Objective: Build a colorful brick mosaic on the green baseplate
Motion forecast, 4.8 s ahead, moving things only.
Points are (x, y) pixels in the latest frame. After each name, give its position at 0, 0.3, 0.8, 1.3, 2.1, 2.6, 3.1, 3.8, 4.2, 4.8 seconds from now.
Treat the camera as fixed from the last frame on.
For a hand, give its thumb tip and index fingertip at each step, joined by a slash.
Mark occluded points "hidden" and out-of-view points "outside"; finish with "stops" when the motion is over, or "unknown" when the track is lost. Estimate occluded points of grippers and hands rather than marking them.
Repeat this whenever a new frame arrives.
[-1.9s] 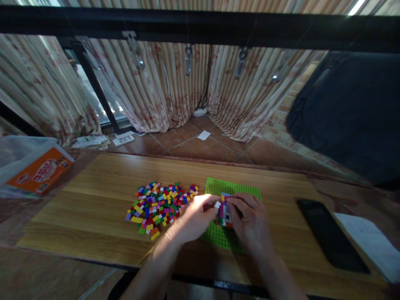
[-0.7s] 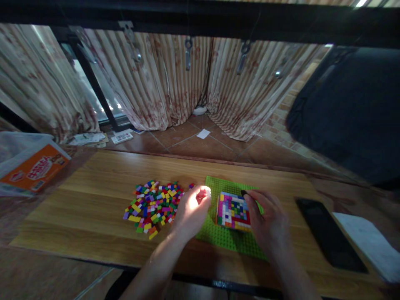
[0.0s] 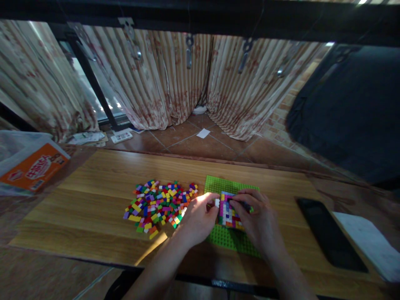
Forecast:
white brick: (217, 203) (217, 204) (217, 201) (227, 198) (237, 201) hidden hidden hidden hidden hidden
left hand: (215, 208)/(223, 200) (216, 209)/(223, 200) (216, 207)/(224, 200) (228, 202)/(230, 201) (221, 202)/(224, 201) (218, 204)/(223, 203) (218, 204)/(223, 203) (217, 205)/(223, 203) (218, 204)/(223, 201) (222, 203)/(223, 190)
right hand: (233, 200)/(232, 201) (232, 198)/(231, 201) (234, 199)/(233, 199) (230, 205)/(226, 201) (242, 203)/(238, 203) (244, 204)/(238, 203) (243, 205)/(237, 203) (245, 202)/(237, 202) stops

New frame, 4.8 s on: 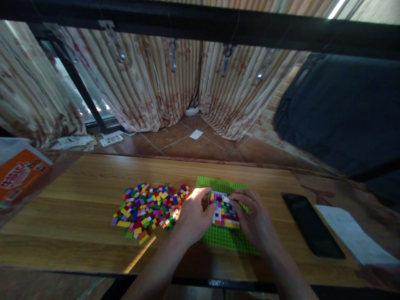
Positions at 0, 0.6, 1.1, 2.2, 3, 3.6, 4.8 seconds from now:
left hand: (213, 204)/(213, 190) (219, 202)/(227, 195) (222, 199)/(222, 190) (218, 202)/(220, 187) (221, 197)/(223, 190) (223, 199)/(222, 190) (152, 171)/(153, 170)
right hand: (232, 200)/(227, 202) (233, 200)/(226, 201) (236, 199)/(230, 200) (233, 199)/(226, 201) (228, 199)/(230, 196) (230, 199)/(231, 193) (186, 216)/(175, 207)

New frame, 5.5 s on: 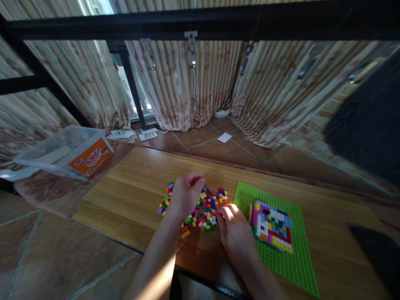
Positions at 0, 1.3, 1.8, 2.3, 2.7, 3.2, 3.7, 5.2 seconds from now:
small blue brick: hidden (213, 200) (232, 201) (246, 201) (246, 201) (250, 204) (249, 205) hidden
small orange brick: hidden hidden hidden (250, 199) (251, 201) (254, 204) (254, 204) (265, 207)
small yellow brick: hidden hidden hidden (253, 203) (253, 204) (256, 207) (256, 208) (275, 210)
small red brick: hidden hidden (240, 199) (257, 204) (297, 206) (286, 217) hidden hidden
left hand: (206, 180)/(207, 177) (209, 195)/(217, 197) (234, 207)/(237, 206) (257, 207)/(250, 208) (253, 209)/(251, 207) (255, 212)/(254, 208) (255, 212)/(254, 209) (265, 210)/(267, 216)
right hand: (220, 215)/(215, 217) (219, 208)/(215, 205) (242, 203)/(241, 201) (257, 207)/(251, 206) (297, 209)/(292, 206) (288, 221)/(282, 221) (284, 219)/(285, 220) (280, 214)/(273, 211)

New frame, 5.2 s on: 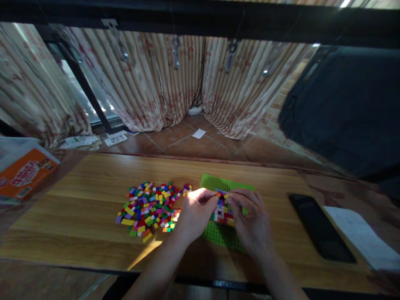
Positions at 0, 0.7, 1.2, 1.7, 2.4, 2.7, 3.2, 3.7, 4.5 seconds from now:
small orange brick: (218, 195) (215, 194) (215, 194) (216, 197) (219, 198) (231, 194) (227, 201) hidden hidden
small yellow brick: (226, 197) (232, 202) hidden hidden hidden hidden hidden hidden hidden
left hand: (218, 198)/(220, 203) (214, 198)/(216, 202) (214, 199)/(217, 202) (214, 199)/(218, 203) (217, 203)/(221, 202) (211, 198)/(216, 198) (208, 197)/(212, 193) (212, 200)/(216, 202) (224, 208)/(225, 211)
right hand: (230, 199)/(225, 198) (234, 205)/(232, 205) (231, 202)/(235, 202) (232, 202)/(234, 202) (222, 202)/(218, 199) (233, 198)/(230, 197) (231, 203)/(228, 203) (231, 201)/(229, 204) (235, 199)/(231, 200)

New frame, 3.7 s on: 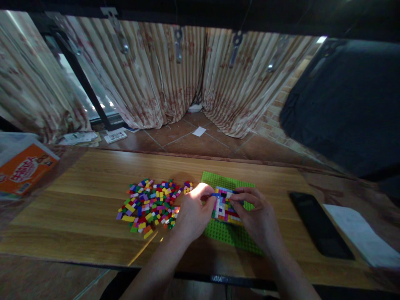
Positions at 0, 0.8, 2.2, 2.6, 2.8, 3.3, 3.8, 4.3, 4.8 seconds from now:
left hand: (213, 198)/(217, 199) (225, 206)/(226, 208) (205, 199)/(212, 194) (209, 201)/(220, 196) (208, 201)/(217, 196) (193, 191)/(198, 189) (180, 195)/(186, 197) (181, 190)/(187, 192) (185, 176)/(191, 170)
right hand: (233, 198)/(230, 201) (236, 196)/(232, 198) (247, 190)/(239, 197) (235, 186)/(229, 191) (233, 181)/(228, 187) (237, 183)/(235, 187) (239, 184)/(237, 185) stops

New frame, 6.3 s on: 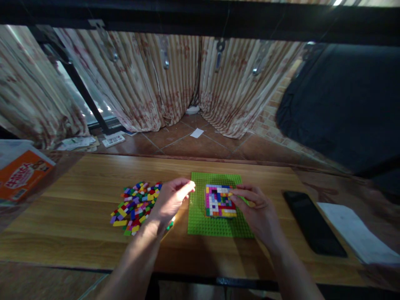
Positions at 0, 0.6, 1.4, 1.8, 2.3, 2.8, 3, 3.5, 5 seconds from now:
small yellow brick: (230, 194) (222, 198) stops
tiny white brick: (181, 197) (181, 197) (183, 196) (203, 193) (213, 197) (232, 194) (227, 199) hidden hidden
left hand: (196, 185)/(195, 191) (179, 189)/(181, 192) (181, 196)/(184, 199) (203, 193)/(205, 196) (215, 199)/(214, 201) (209, 190)/(206, 198) (209, 193)/(207, 200) (211, 197)/(209, 205) (176, 202)/(178, 206)
right hand: (232, 196)/(229, 193) (223, 198)/(223, 196) (221, 197)/(224, 195) (228, 194)/(224, 190) (217, 201)/(210, 194) (234, 196)/(231, 194) (228, 199)/(228, 198) (226, 199)/(229, 197) (230, 193)/(230, 192)

